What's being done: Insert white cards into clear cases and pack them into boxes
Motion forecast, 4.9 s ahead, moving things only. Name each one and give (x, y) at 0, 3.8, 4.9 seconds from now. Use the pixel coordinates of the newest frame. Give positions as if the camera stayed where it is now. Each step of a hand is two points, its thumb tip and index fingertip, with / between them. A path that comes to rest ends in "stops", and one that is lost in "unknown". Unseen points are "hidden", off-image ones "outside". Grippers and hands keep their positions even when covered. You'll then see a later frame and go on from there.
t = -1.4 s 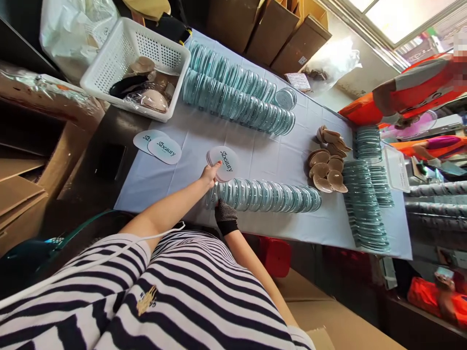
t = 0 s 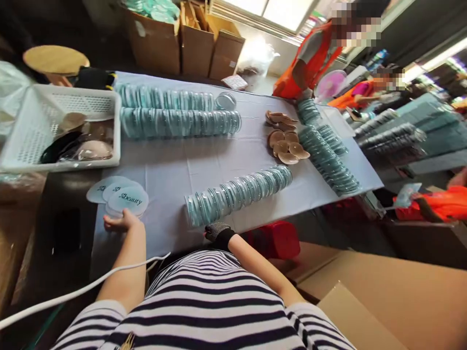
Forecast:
small bunch of clear cases: (226, 101) (225, 86) (221, 81)
right hand: (203, 236)/(206, 236) (218, 101)/(226, 100) (224, 103)/(224, 105)

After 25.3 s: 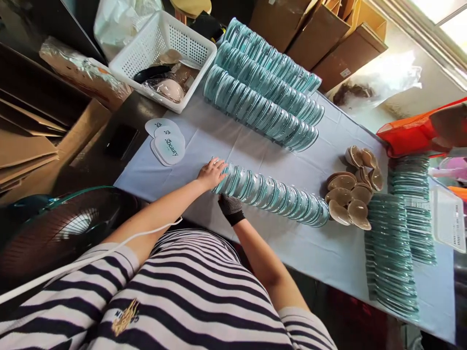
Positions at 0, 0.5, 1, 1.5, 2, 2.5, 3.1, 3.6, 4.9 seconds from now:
row of clear cases: (271, 194) (268, 190) (268, 194) (266, 195) (264, 193) (266, 196) (264, 195) hidden (260, 195)
left hand: (225, 174)/(228, 165) (234, 186)/(240, 173) (234, 184)/(239, 173) (234, 185)/(240, 172) (243, 193)/(251, 179) (243, 193)/(250, 179) (251, 202)/(264, 189) unknown
right hand: (221, 197)/(221, 198) (245, 173)/(247, 172) (238, 188)/(238, 185) (246, 193)/(244, 194) (252, 182)/(250, 180) (237, 210)/(235, 209) unknown

